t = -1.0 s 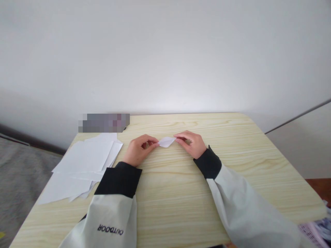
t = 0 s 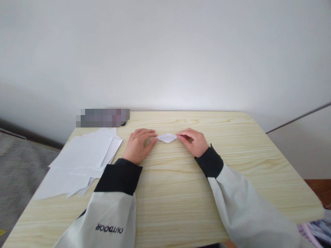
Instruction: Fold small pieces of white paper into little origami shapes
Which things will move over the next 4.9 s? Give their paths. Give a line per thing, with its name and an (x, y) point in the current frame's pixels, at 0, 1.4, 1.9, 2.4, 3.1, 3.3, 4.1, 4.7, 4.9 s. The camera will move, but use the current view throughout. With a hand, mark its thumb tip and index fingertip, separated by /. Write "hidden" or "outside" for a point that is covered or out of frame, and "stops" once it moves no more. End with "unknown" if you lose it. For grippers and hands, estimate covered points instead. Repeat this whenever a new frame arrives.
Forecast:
small folded white origami shape: (167, 138) (241, 117) stops
small white piece of paper: hidden hidden hidden hidden hidden (95, 147) (159, 130) (163, 138) (163, 138)
left hand: (157, 139)/(158, 136) (163, 142)/(164, 135) (165, 144)/(165, 134) (162, 144)/(162, 135) (106, 149)/(101, 151) (102, 150)/(102, 155) (148, 136)/(158, 138) (154, 131)/(150, 121) (158, 135)/(154, 129)
right hand: (178, 136)/(176, 137) (248, 120)/(251, 117) (219, 127)/(222, 124) (170, 136)/(169, 132) (171, 138)/(167, 134) (171, 138)/(167, 134) (174, 130)/(175, 123) (173, 133)/(174, 133) (172, 136)/(172, 135)

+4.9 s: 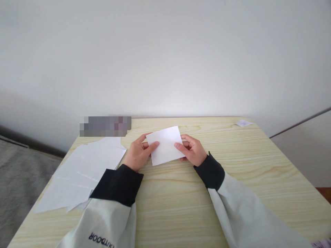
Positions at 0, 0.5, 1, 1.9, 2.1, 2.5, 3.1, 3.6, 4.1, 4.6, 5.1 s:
small white piece of paper: (165, 145) (168, 146) (169, 152) (168, 149) (168, 149) (168, 149) (168, 149) (168, 150) stops
left hand: (161, 143)/(157, 136) (163, 143)/(162, 145) (160, 142)/(162, 150) (164, 144)/(164, 142) (165, 145)/(165, 143) (165, 146)/(165, 143) (164, 144)/(164, 143) (164, 144)/(164, 144) (164, 144)/(164, 144) (165, 145)/(165, 145) (167, 146)/(165, 148)

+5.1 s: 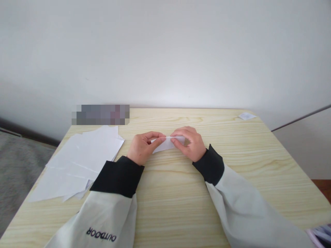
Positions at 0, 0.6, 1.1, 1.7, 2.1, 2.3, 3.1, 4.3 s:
small white piece of paper: (168, 144) (166, 143) (164, 142) (172, 145) (176, 144) (168, 151) (167, 144) (165, 144)
left hand: (166, 138)/(164, 140) (163, 137)/(162, 139) (162, 136)/(160, 138) (163, 140)/(162, 142) (159, 135)/(159, 136) (167, 141)/(167, 143) (164, 143)/(164, 140) (159, 142)/(167, 137)
right hand: (172, 139)/(171, 139) (176, 139)/(176, 142) (179, 136)/(177, 134) (175, 139)/(174, 143) (180, 137)/(179, 141) (171, 143)/(170, 146) (173, 137)/(173, 139) (177, 145)/(169, 143)

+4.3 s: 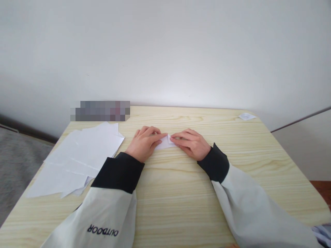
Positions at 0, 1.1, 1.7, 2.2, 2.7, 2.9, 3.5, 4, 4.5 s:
small white piece of paper: (166, 142) (166, 142) (168, 140) (164, 147) (163, 148) (163, 148) (166, 148) (164, 149) (163, 151)
left hand: (159, 140)/(167, 135) (159, 140)/(168, 136) (171, 141)/(167, 135) (169, 138)/(165, 139) (169, 138)/(167, 140) (169, 137)/(167, 139) (167, 138)/(166, 142) (167, 139)/(167, 143) (163, 141)/(166, 143)
right hand: (177, 144)/(169, 141) (177, 145)/(169, 142) (185, 145)/(179, 144) (171, 139)/(170, 140) (171, 140)/(171, 143) (172, 140)/(171, 143) (178, 142)/(177, 146) stops

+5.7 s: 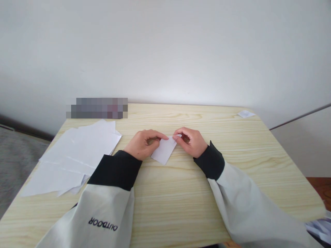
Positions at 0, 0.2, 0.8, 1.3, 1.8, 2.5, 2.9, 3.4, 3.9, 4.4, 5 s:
small white piece of paper: (164, 149) (164, 147) (167, 143) (164, 130) stops
left hand: (159, 142)/(167, 140) (159, 138)/(166, 137) (159, 138)/(165, 139) (158, 132)/(160, 130) (161, 137)/(164, 134) (167, 142)/(168, 140) (164, 137)/(163, 138) (165, 136)/(164, 138) (166, 139)/(167, 140) (163, 136)/(163, 135) (163, 137)/(165, 136)
right hand: (174, 138)/(174, 139) (175, 137)/(174, 134) (175, 135)/(176, 134) (178, 141)/(171, 137) (173, 138)/(170, 137) (175, 131)/(177, 134) (172, 134)/(172, 136) (171, 134)/(176, 137) (172, 134)/(176, 135) (175, 134)/(173, 135) (173, 132)/(175, 135)

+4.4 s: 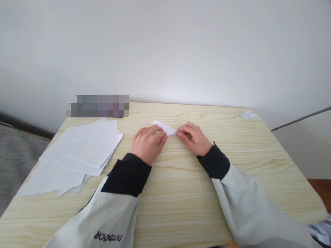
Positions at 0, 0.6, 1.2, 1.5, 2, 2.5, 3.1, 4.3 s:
small white piece of paper: (165, 129) (167, 130) (167, 130) (167, 130) (167, 130) (166, 130) (167, 130) (169, 136)
left hand: (166, 136)/(165, 135) (165, 136)/(167, 136) (165, 138)/(169, 137) (166, 138)/(168, 139) (165, 139)/(168, 139) (163, 141)/(168, 141) (163, 141)/(168, 141) (164, 136)/(166, 132)

